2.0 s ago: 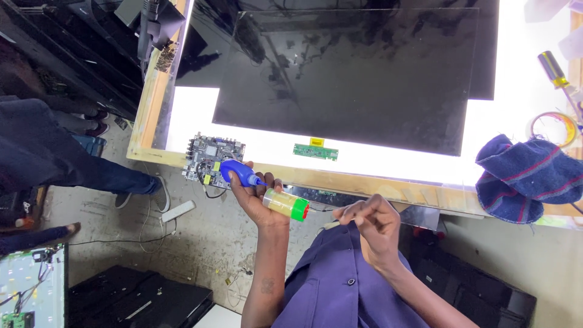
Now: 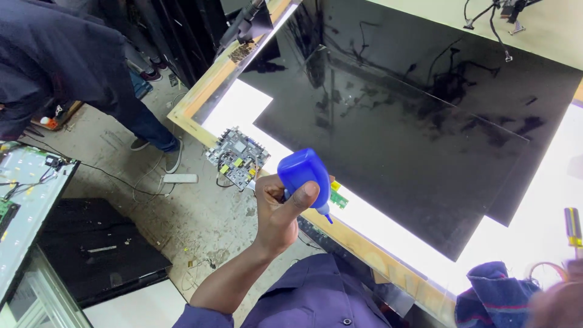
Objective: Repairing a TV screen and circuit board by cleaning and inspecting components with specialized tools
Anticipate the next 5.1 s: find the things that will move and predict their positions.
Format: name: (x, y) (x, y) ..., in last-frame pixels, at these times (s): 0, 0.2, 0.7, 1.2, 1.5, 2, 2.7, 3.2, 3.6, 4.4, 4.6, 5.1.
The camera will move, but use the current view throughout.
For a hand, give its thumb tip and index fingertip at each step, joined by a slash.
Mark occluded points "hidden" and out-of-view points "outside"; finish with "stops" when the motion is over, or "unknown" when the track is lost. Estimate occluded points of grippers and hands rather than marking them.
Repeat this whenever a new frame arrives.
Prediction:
blue glue bottle: (304, 178) (291, 180) (246, 181) (240, 177) (241, 175) (246, 176) (247, 180) (245, 184) (245, 186) (243, 186) (247, 186) (247, 191)
wooden toothpick: hidden (422, 263) (292, 245) (288, 241) (288, 239) (285, 238) (286, 235) (294, 234) (287, 236) (286, 238) (287, 236) (291, 235)
left hand: (320, 186)/(321, 205) (298, 188)/(305, 200) (244, 182)/(251, 209) (238, 177)/(242, 207) (239, 174)/(246, 204) (247, 176)/(242, 206) (250, 182)/(244, 211) (249, 185)/(245, 214) (249, 189)/(246, 214) (245, 185)/(240, 214) (249, 186)/(245, 214) (250, 192)/(261, 210)

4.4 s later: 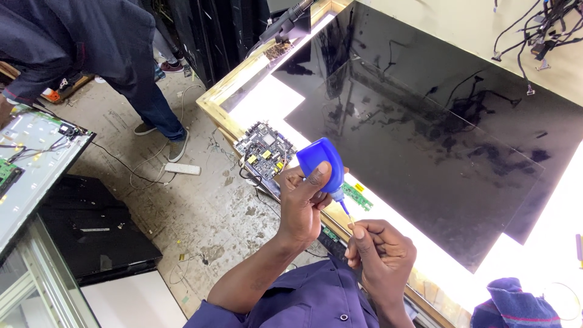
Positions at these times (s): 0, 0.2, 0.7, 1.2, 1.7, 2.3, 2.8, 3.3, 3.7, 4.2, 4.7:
blue glue bottle: (322, 167) (324, 168) (326, 172) (320, 172) (315, 170) (311, 169) (309, 168) (309, 168) (309, 170) (311, 173) (313, 173)
wooden toothpick: (353, 223) (353, 222) (354, 223) (350, 221) (349, 224) (362, 232) (362, 233) (357, 232) (352, 226) (343, 221) (344, 221)
left hand: (328, 166)/(312, 195) (329, 168)/(316, 196) (333, 172)/(335, 193) (328, 173)/(316, 196) (321, 170)/(316, 198) (312, 166)/(334, 171) (310, 165)/(333, 171) (308, 167)/(329, 170) (313, 169)/(326, 181) (320, 175)/(314, 200) (321, 174)/(316, 198)
right hand: (357, 225)/(349, 229) (358, 224)/(352, 226) (358, 224)/(350, 229) (353, 224)/(353, 224) (354, 226)/(345, 230) (363, 232)/(364, 231) (363, 233)/(365, 233) (359, 234)/(364, 234) (352, 226)/(355, 227) (346, 224)/(337, 235) (344, 222)/(339, 229)

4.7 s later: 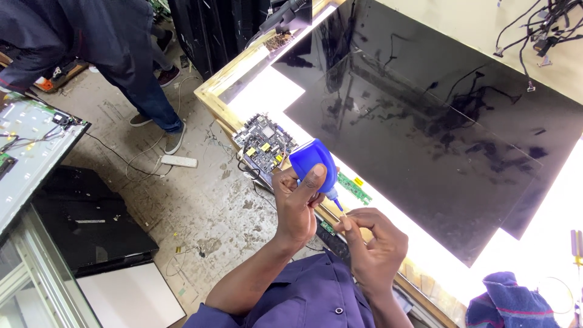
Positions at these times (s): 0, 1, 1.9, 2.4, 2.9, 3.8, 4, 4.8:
blue glue bottle: (315, 167) (314, 171) (324, 179) (319, 196) (270, 173) (328, 203) (337, 213) (395, 211)
wooden toothpick: (345, 215) (339, 220) (343, 222) (335, 232) (366, 252) hidden hidden hidden
left hand: (323, 168)/(317, 192) (321, 170)/(317, 193) (325, 173)/(339, 183) (321, 189)/(330, 199) (271, 168)/(281, 175) (329, 195)/(339, 209) (340, 211)/(340, 218) (333, 173)/(335, 182)
right hand: (345, 217)/(340, 224) (339, 221)/(334, 231) (343, 225)/(339, 236) (335, 236)/(332, 242) (368, 258)/(364, 272) outside (579, 283)/outside (401, 207)/(400, 220)

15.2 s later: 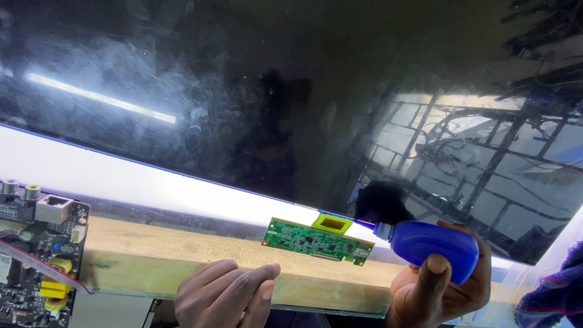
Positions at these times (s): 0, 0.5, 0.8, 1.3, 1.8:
blue glue bottle: (432, 249) (488, 268) (503, 303) outside outside
left hand: (268, 276)/(277, 268) (267, 276)/(277, 268) (270, 285)/(279, 275) outside unknown
right hand: (443, 257)/(442, 233) (518, 272)/(469, 240) (492, 321)/(482, 286) outside outside

